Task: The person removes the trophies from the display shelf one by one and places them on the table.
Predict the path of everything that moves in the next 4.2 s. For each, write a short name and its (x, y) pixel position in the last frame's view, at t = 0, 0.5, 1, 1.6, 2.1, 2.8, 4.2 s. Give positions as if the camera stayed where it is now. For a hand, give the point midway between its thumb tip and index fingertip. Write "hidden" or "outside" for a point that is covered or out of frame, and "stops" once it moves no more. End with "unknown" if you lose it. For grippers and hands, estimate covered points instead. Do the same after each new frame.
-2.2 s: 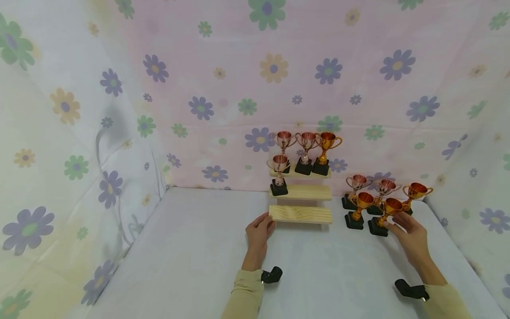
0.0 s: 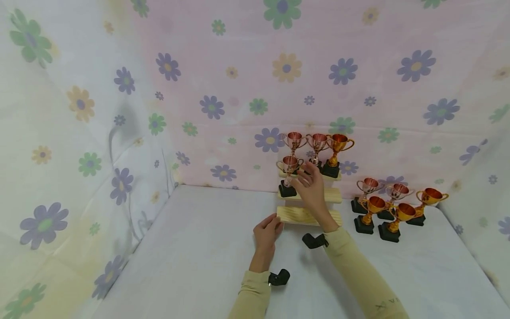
rose-gold trophy with black base: (288, 176) (287, 176) (287, 176) (288, 176) (295, 175) (327, 203) (430, 235)
right hand: (293, 170) (286, 168) (283, 169) (283, 164) (290, 163) (322, 191) (429, 222)

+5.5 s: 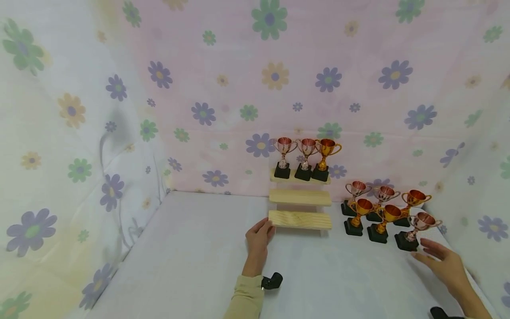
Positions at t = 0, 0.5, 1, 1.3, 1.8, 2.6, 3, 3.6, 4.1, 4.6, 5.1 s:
rose-gold trophy with black base: (283, 158) (283, 158) (283, 158) (283, 158) (283, 158) (283, 158) (283, 158) (283, 158) (285, 157) (278, 159) (253, 187)
left hand: (264, 219) (265, 219) (265, 220) (265, 219) (266, 219) (265, 178) (266, 147) (277, 141) (279, 141) (272, 147) (245, 179)
right hand: (410, 243) (335, 281) (324, 229) (325, 221) stops

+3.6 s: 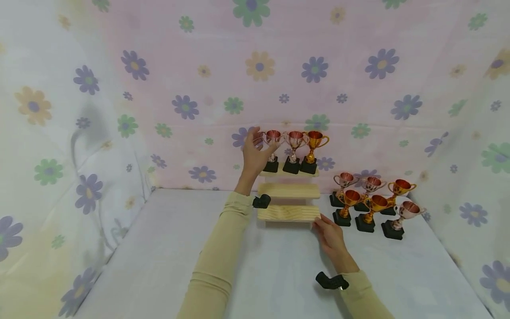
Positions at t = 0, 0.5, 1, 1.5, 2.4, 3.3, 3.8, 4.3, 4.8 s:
rose-gold trophy with black base: (272, 151) (272, 151) (265, 154) (240, 183) (234, 188) (237, 187) (232, 188) stops
left hand: (264, 135) (266, 135) (259, 141) (232, 175) (233, 179) (234, 178) (227, 178) (225, 179) (216, 179)

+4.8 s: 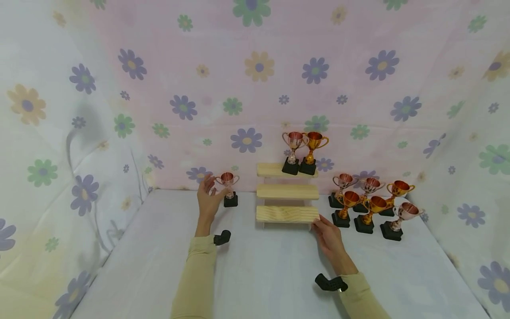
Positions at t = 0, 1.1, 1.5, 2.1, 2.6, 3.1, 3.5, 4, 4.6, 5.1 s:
rose-gold trophy with black base: (292, 153) (292, 153) (292, 153) (292, 158) (286, 165) (258, 181) (228, 195) (202, 206) (203, 196) (206, 192)
left hand: (215, 180) (281, 142) (285, 139) (290, 144) (281, 152) (250, 171) (223, 190) (197, 198) (195, 185) (197, 182)

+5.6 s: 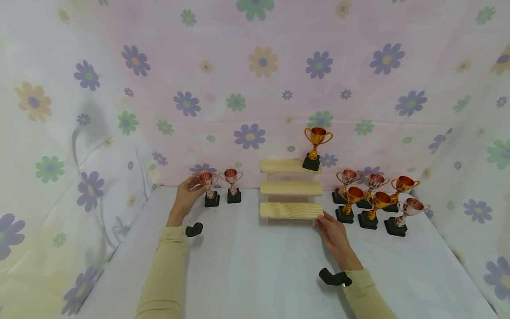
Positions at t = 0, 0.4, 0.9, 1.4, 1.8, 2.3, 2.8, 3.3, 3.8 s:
gold trophy with black base: (314, 149) (314, 149) (314, 149) (314, 149) (314, 149) (315, 150) (313, 156) (286, 185) (230, 211)
left hand: (201, 182) (184, 174) (229, 162) (299, 134) (312, 132) (313, 132) (313, 144) (282, 173) (225, 203)

